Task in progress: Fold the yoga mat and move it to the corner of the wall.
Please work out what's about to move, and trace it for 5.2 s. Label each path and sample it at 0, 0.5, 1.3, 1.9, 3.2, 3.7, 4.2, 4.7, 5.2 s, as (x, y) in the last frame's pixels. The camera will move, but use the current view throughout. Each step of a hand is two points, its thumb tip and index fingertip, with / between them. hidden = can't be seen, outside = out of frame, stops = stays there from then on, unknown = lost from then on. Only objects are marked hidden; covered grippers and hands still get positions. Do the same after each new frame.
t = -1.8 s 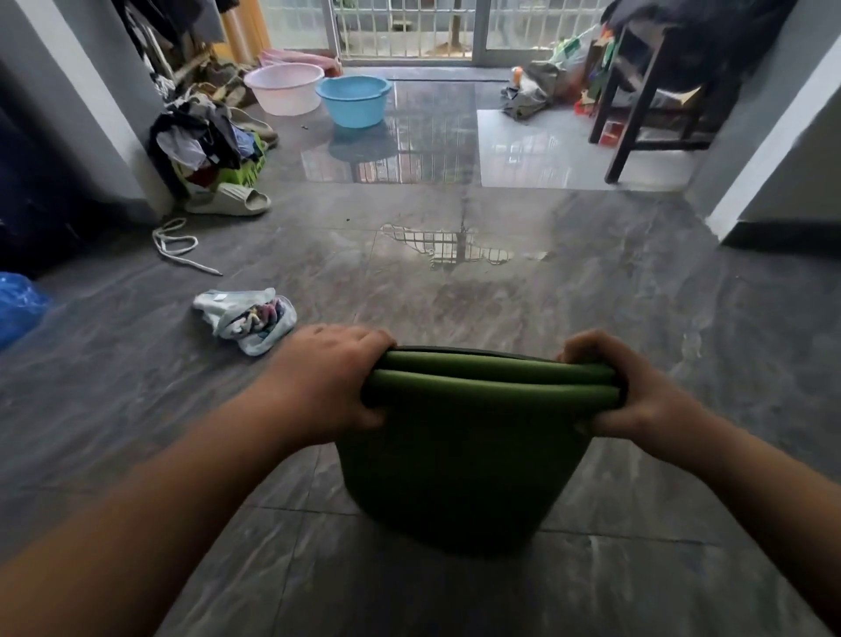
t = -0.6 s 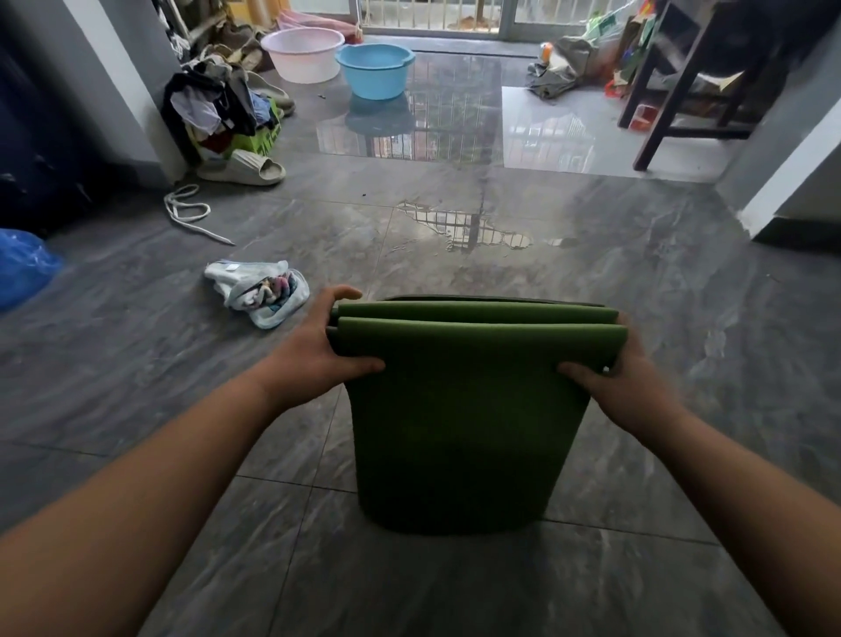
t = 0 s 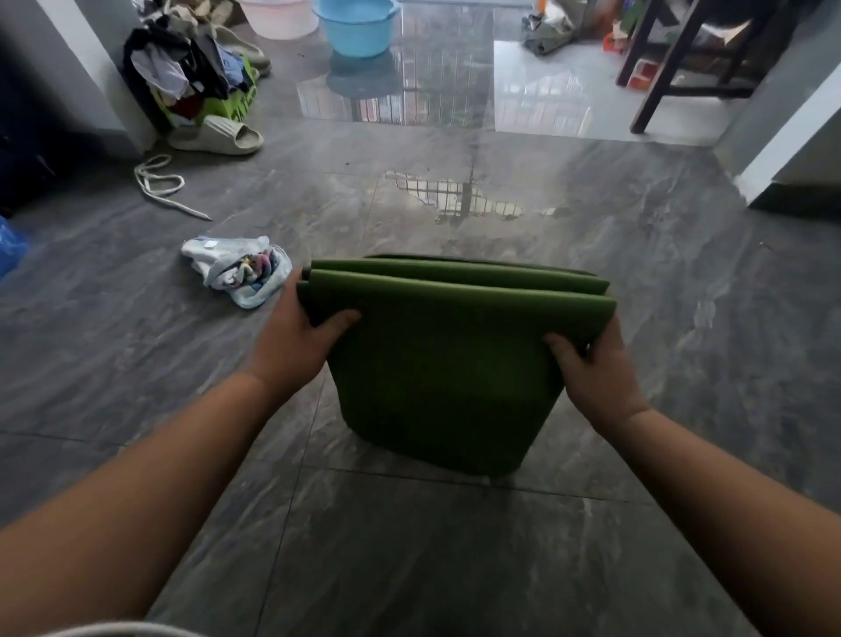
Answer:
green yoga mat: (453, 365) (787, 326) hidden hidden hidden hidden outside outside outside
left hand: (357, 315)/(338, 275) (387, 308)/(387, 188) unknown
right hand: (547, 333)/(576, 291) outside unknown

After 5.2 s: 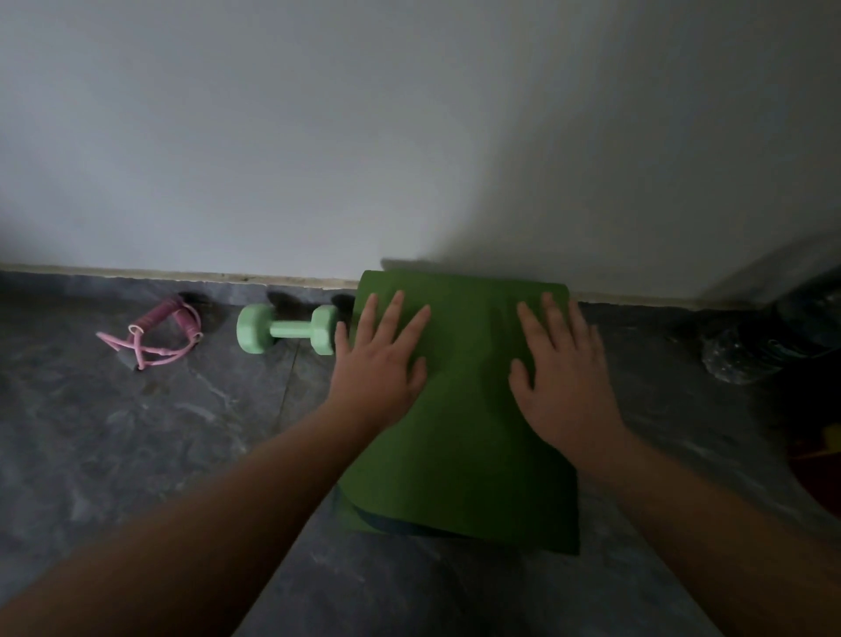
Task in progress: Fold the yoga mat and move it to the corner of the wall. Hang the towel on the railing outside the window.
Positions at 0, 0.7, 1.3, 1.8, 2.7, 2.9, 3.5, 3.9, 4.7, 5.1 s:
green yoga mat: (460, 407) (461, 427) (462, 426) (460, 424) (460, 420) (460, 419) (459, 396) stops
left hand: (423, 356)/(421, 304) (421, 394)/(411, 348) (426, 392)/(407, 348) (427, 431)/(416, 382) (438, 487)/(433, 433) (436, 492)/(431, 440) (417, 556)/(403, 477) unknown
right hand: (519, 360)/(531, 305) (498, 382)/(509, 341) (503, 389)/(516, 351) (499, 431)/(511, 393) (488, 500)/(495, 445) (485, 507)/(490, 455) (519, 568)/(520, 485) unknown

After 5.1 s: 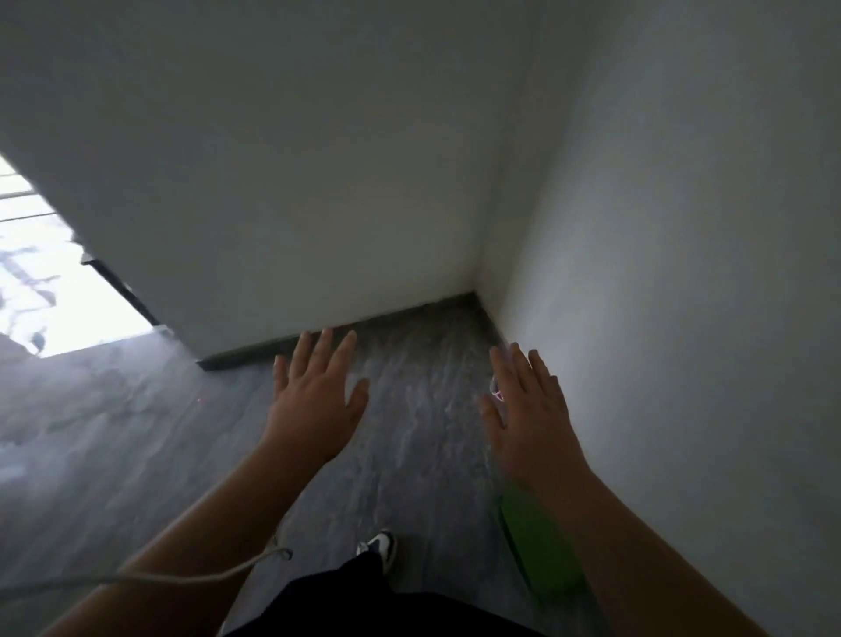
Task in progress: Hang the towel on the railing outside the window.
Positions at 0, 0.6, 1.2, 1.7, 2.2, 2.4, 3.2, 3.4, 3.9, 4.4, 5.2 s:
left hand: (363, 377)/(347, 332) outside outside outside outside outside outside outside outside outside outside
right hand: (485, 394)/(496, 352) outside outside outside outside outside outside outside outside outside outside

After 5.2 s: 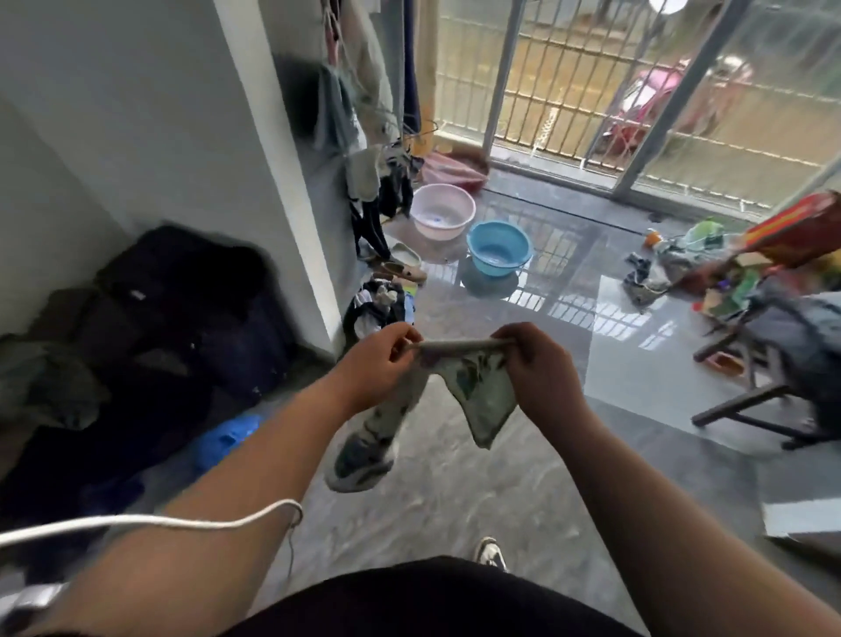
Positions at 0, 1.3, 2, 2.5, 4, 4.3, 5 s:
light blue cartoon-print towel: (423, 391) (666, 113) (670, 1) outside outside outside outside
left hand: (417, 351)/(421, 347) (686, 52)/(685, 60) outside outside outside outside outside
right hand: (512, 354)/(495, 338) (685, 133)/(683, 124) outside outside outside outside outside

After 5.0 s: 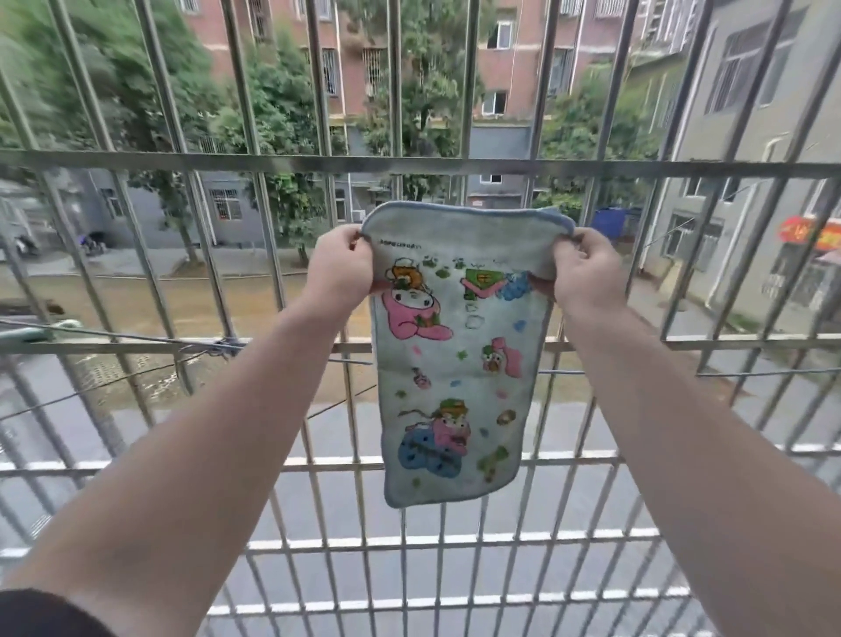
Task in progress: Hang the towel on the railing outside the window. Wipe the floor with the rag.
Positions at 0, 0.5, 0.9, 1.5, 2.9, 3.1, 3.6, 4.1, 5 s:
light blue cartoon-print towel: (457, 348) (439, 372) (441, 416) (439, 449) (436, 461) (436, 461) hidden hidden hidden
left hand: (361, 239)/(378, 242) (373, 310)/(381, 305) (428, 369)/(429, 338) (394, 397)/(388, 394) (468, 472)/(479, 419) (561, 576)/(570, 503) unknown
right hand: (559, 230)/(550, 241) (506, 306)/(498, 307) (470, 356)/(466, 325) (500, 401)/(496, 398) (621, 536)/(641, 473) outside/(778, 635) unknown

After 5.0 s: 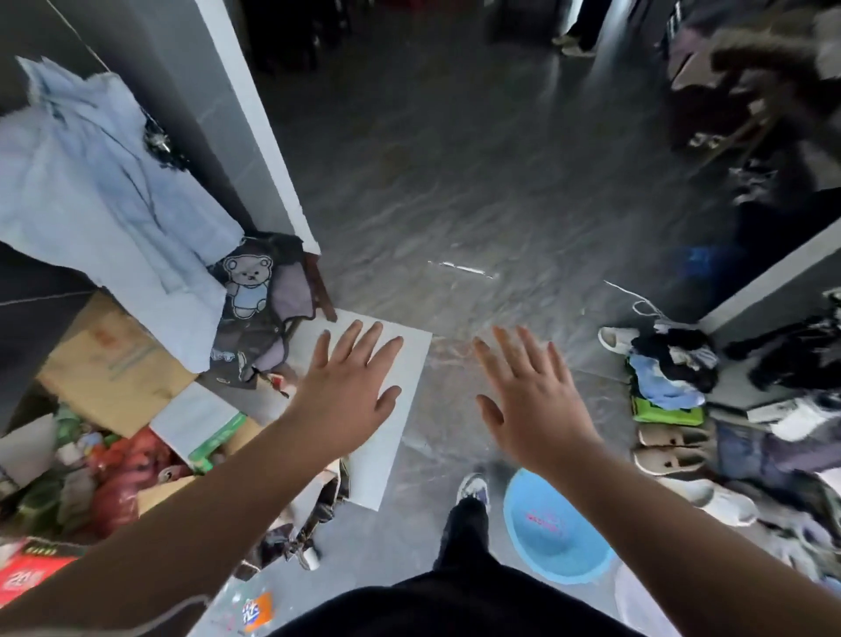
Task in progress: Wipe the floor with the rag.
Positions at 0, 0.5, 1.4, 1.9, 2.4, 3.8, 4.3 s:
left hand: (392, 388)/(392, 340) (466, 217)/(460, 197) (539, 81)/(536, 65) (563, 25)/(551, 13) outside outside outside
right hand: (484, 398)/(484, 340) (527, 225)/(529, 191) (588, 81)/(595, 62) (607, 22)/(601, 10) outside outside outside

